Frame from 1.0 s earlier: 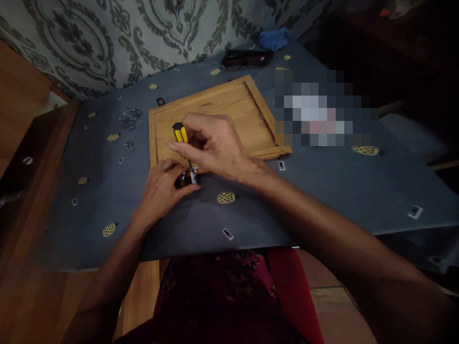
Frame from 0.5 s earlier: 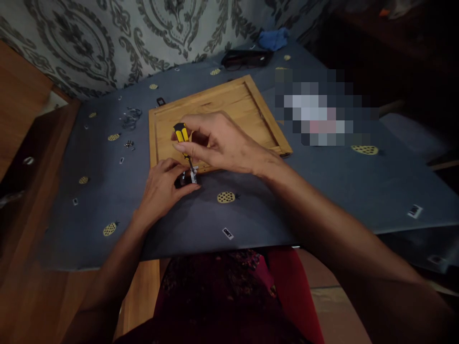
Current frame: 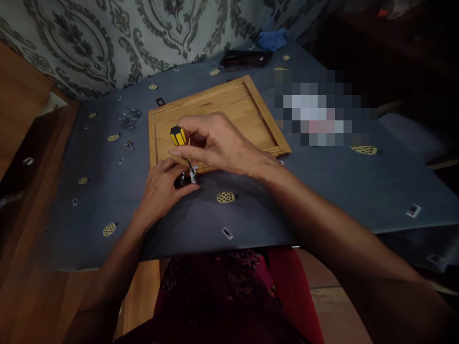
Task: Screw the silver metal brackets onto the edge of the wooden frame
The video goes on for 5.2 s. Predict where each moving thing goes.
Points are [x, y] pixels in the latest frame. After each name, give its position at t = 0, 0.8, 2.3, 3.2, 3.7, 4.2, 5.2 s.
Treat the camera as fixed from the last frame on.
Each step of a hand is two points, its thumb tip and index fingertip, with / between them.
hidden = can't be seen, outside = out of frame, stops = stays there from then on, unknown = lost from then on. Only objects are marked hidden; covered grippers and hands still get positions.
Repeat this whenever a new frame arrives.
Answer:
yellow and black screwdriver: [182, 144] hidden [183, 143] [192, 147] [193, 148] [193, 147] [197, 145]

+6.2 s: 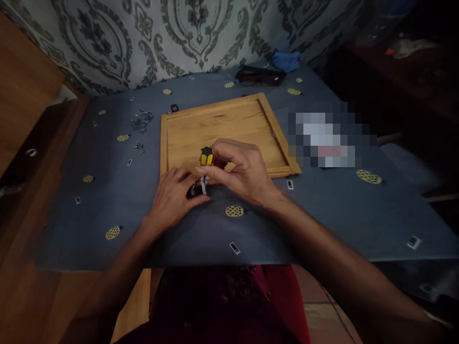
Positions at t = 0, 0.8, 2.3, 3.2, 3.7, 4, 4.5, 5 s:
yellow and black screwdriver: [207, 161] [218, 155] [211, 157] [205, 157] [200, 155] [194, 155] [198, 158] [200, 158]
left hand: [209, 195]/[203, 176] [210, 197]/[201, 181] [219, 155]/[225, 152] [210, 153]/[211, 151] [202, 155]/[207, 142] [193, 152]/[198, 133] [197, 154]/[199, 142] [203, 158]/[205, 144]
right hand: [193, 169]/[218, 171] [204, 159]/[219, 167] [205, 161]/[212, 170] [220, 189]/[205, 184] stops

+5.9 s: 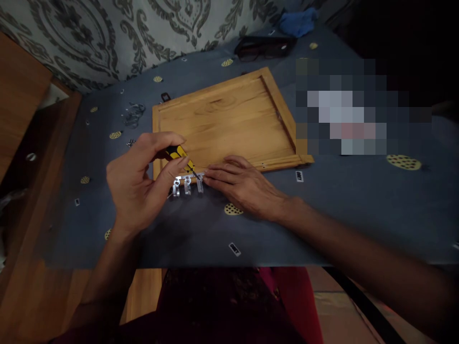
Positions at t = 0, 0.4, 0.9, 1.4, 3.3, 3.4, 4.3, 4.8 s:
yellow and black screwdriver: [183, 158] [183, 159] [150, 147] [173, 156] [215, 195] [217, 192] [230, 176] [225, 175]
left hand: [186, 155]/[195, 141] [186, 155]/[195, 143] [149, 133]/[138, 116] [175, 152]/[171, 130] unknown
right hand: [215, 185]/[201, 182] [215, 185]/[202, 182] [216, 186]/[201, 182] [217, 186]/[201, 182] [201, 199]/[185, 177] [209, 197]/[194, 177] [211, 183]/[205, 167] [203, 181]/[203, 175]

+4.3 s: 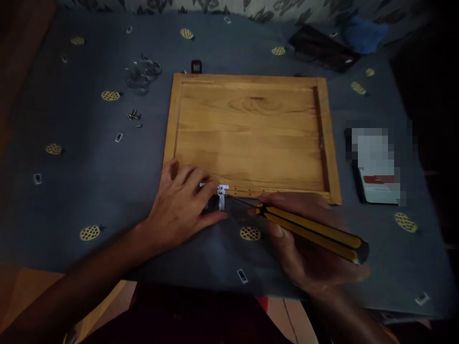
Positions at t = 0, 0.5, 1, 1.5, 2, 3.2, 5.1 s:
yellow and black screwdriver: [301, 228] [295, 225] [291, 224] [277, 207] [280, 221] hidden hidden
right hand: [256, 218]/[258, 198] [249, 214]/[244, 201] [238, 218]/[241, 210] [236, 204]/[232, 193] [249, 212]/[239, 192] unknown

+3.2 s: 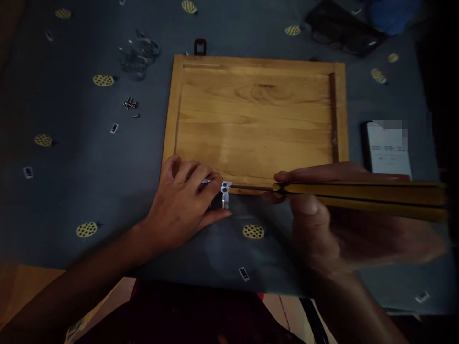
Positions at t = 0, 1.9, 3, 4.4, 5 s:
yellow and black screwdriver: hidden hidden [302, 197] [323, 207] [341, 173]
left hand: [235, 208]/[220, 181] [231, 208]/[220, 181] [231, 208]/[219, 182] [232, 207]/[220, 180] [233, 217]/[216, 176]

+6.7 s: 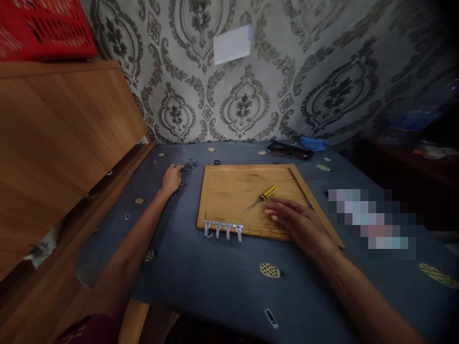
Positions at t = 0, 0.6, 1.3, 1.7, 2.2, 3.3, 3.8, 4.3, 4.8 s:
silver metal bracket: hidden hidden hidden hidden hidden [190, 173] [237, 222] [264, 246] [254, 237]
right hand: [269, 202]/[271, 200] [271, 203]/[270, 202] [271, 204]/[268, 205] [271, 204]/[268, 207] [274, 204]/[268, 206] [263, 208]/[261, 206] [244, 239]/[240, 240] [263, 251]/[263, 263] [252, 242]/[255, 250]

